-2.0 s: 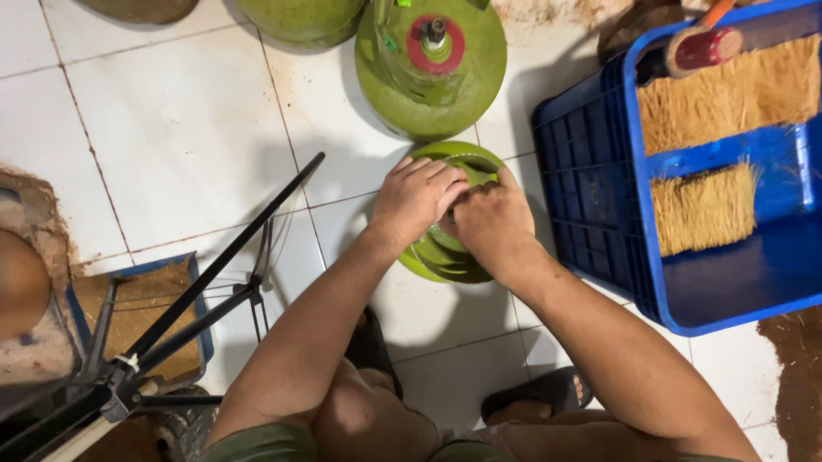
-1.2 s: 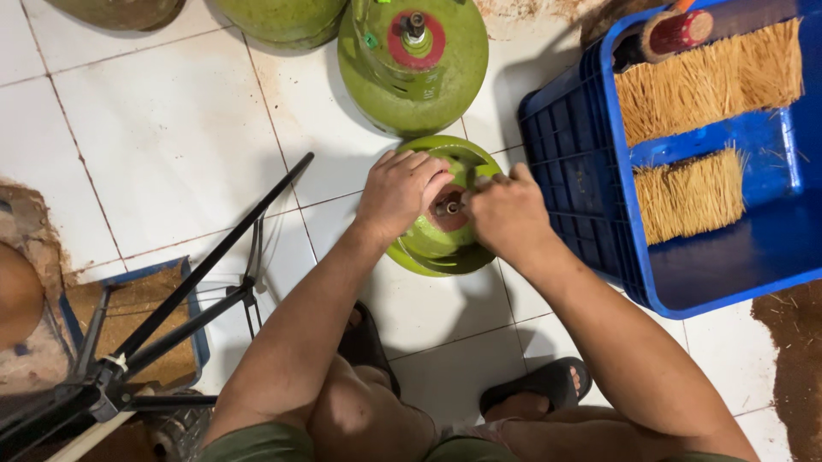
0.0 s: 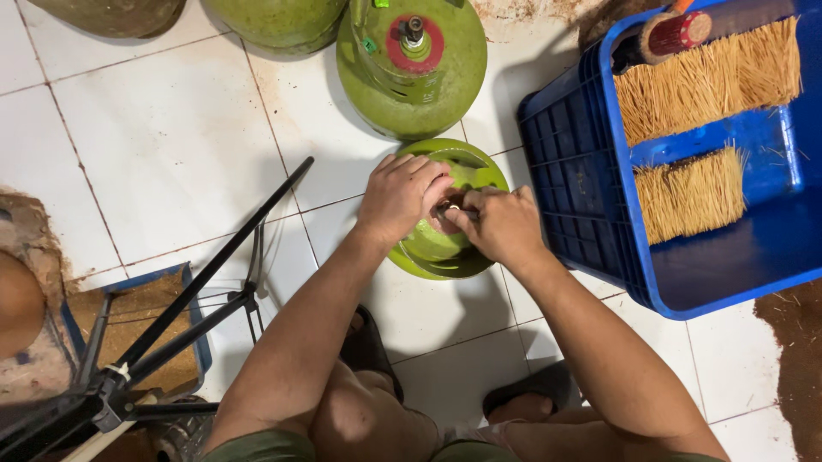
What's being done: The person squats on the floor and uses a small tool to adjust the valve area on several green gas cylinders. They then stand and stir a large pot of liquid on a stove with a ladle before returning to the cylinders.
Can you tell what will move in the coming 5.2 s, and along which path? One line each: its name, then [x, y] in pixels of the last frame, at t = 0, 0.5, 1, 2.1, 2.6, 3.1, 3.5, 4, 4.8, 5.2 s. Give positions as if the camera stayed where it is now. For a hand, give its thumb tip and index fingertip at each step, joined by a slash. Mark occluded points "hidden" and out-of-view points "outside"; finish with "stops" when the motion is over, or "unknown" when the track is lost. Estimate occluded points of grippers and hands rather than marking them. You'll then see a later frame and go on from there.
bright green gas cylinder: [446, 214] [427, 222] stops
pink-handled scissors: hidden [510, 175] hidden hidden hidden [448, 70] hidden hidden hidden hidden
small red rubber valve seal: hidden [475, 170] [427, 127] hidden hidden hidden hidden hidden hidden hidden
left hand: [448, 181]/[442, 173] [456, 162]/[456, 158] [416, 123]/[418, 127] outside outside outside outside [394, 0]/outside [361, 3]/outside [361, 5]/outside
right hand: [447, 216]/[468, 210] [478, 176]/[482, 179] [445, 128]/[446, 124] [404, 39]/[397, 26] [401, 38]/[412, 21] [401, 35]/[407, 25] [419, 38]/[403, 16] [402, 3]/[406, 4] [400, 27]/[391, 15] [399, 27]/[398, 16]

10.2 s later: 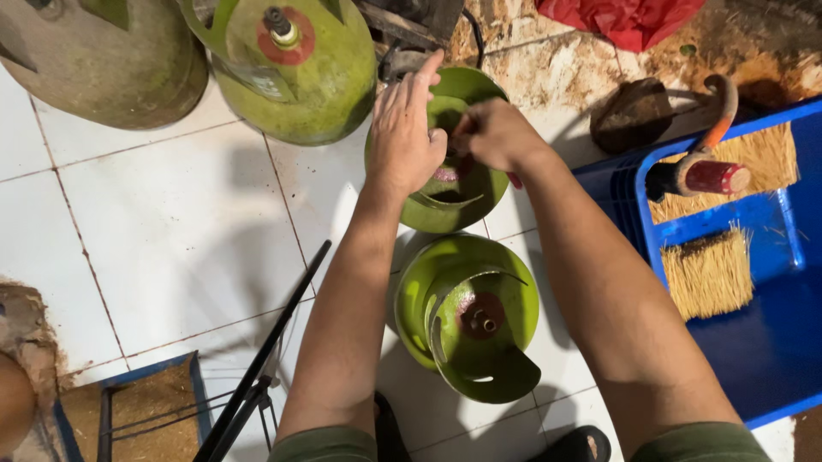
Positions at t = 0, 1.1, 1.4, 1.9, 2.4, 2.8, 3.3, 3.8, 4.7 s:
bright green gas cylinder: [469, 314] [469, 314] [469, 314] [469, 314] [469, 314] [469, 314] [451, 294] [410, 177] [411, 161]
green gas cylinder with green sticker: [441, 151] [441, 151] [444, 148] [475, 148] [513, 121] [538, 73] [555, 74] stops
pink-handled scissors: [512, 177] hidden hidden [541, 200] hidden hidden hidden [500, 320] [648, 196]
left hand: [429, 129]/[436, 50] [426, 128]/[432, 54] [398, 107]/[389, 75] [434, 121]/[426, 101] [475, 85]/[469, 70] [531, 122]/[501, 75] [436, 271]/[439, 251] [385, 111]/[364, 104] [563, 181]/[569, 164]
right hand: [458, 144]/[459, 139] [480, 169]/[457, 147] [467, 190]/[484, 169] [510, 205]/[536, 170] [517, 181]/[542, 155] [528, 109]/[549, 101] [540, 248]/[556, 237] [480, 233]/[473, 225] [698, 207]/[738, 134]

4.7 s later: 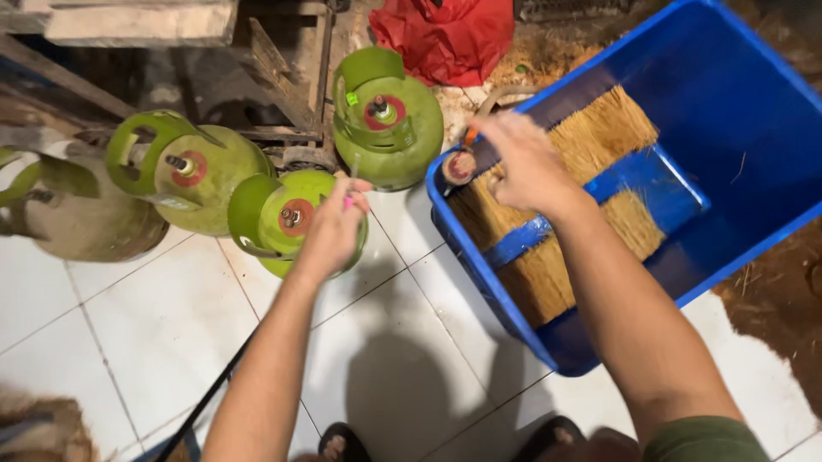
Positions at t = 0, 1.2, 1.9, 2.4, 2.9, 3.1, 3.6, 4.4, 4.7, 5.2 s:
red-capped gas regulator with hose: [459, 168] [397, 112] [383, 122] [399, 147] [403, 161] [404, 162] [404, 165] [401, 172] stops
pink-handled scissors: [348, 201] outside stops
left hand: [354, 206]/[363, 192] [153, 29]/outside [355, 132]/[358, 150] [363, 148]/[370, 162] [367, 161]/[371, 174] [361, 157]/[363, 173] [365, 158]/[366, 165] [361, 157]/[361, 160] [368, 168]/[360, 168] [358, 161]/[358, 166]
right hand: [496, 183]/[473, 123] [381, 133]/[386, 95] [360, 138]/[360, 105] [361, 150]/[376, 122] [366, 162]/[381, 134] [362, 160]/[380, 133] [365, 162]/[383, 137] [368, 160]/[375, 131] stops

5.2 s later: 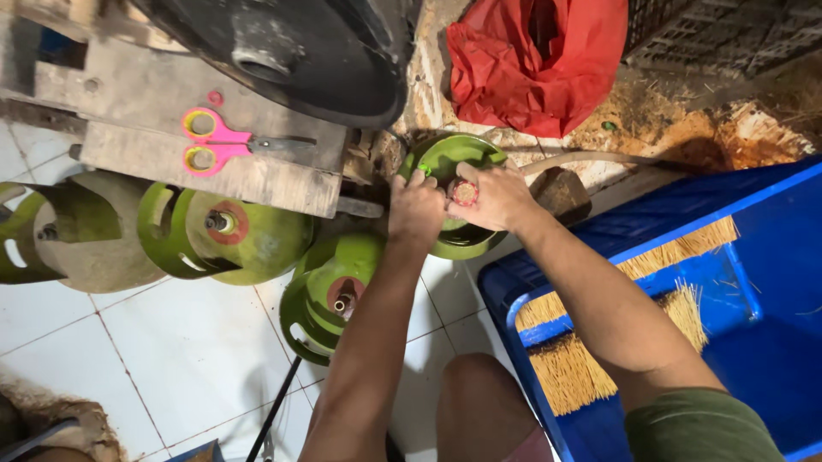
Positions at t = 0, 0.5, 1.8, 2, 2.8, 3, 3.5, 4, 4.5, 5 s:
red-capped gas regulator with hose: [462, 194] [456, 189] [480, 108] stops
left hand: [438, 201]/[435, 203] [434, 186]/[432, 192] outside outside outside outside outside outside outside outside
right hand: [450, 212]/[461, 174] [440, 208]/[455, 165] outside outside outside outside outside outside outside outside

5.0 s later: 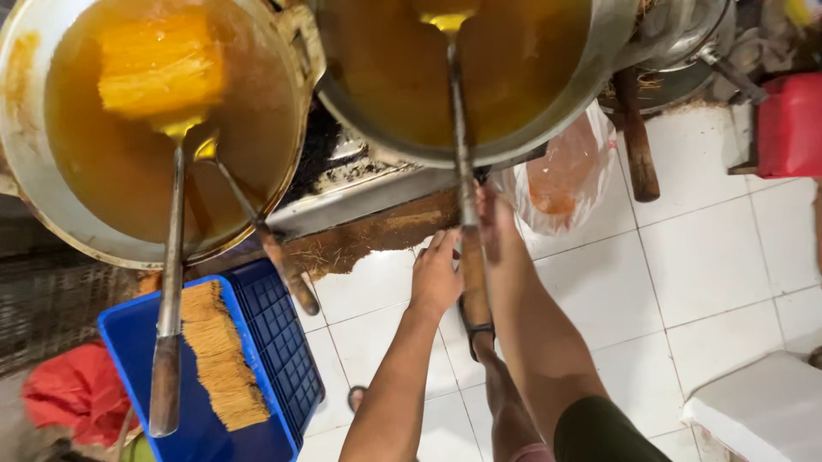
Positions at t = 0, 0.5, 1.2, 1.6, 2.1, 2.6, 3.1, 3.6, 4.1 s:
small white plastic strip: hidden hidden hidden hidden hidden hidden hidden [411, 249] [408, 288]
black stove knob: [480, 176] [487, 188] [492, 198] [507, 192] [522, 186] stops
left hand: [457, 260]/[458, 235] [459, 237]/[461, 216] [444, 275]/[443, 253] [368, 288]/[360, 271] [333, 282]/[325, 268] [329, 284]/[330, 261] [330, 296]/[333, 274] [392, 291]/[383, 275] [413, 292]/[410, 279]
right hand: [488, 174]/[476, 180] [487, 190]/[479, 196] [475, 194]/[469, 211] [411, 244]/[406, 261] [352, 224]/[341, 233] [376, 235]/[367, 248] [368, 227]/[371, 250] [405, 255]/[413, 263] [414, 287]/[412, 288]

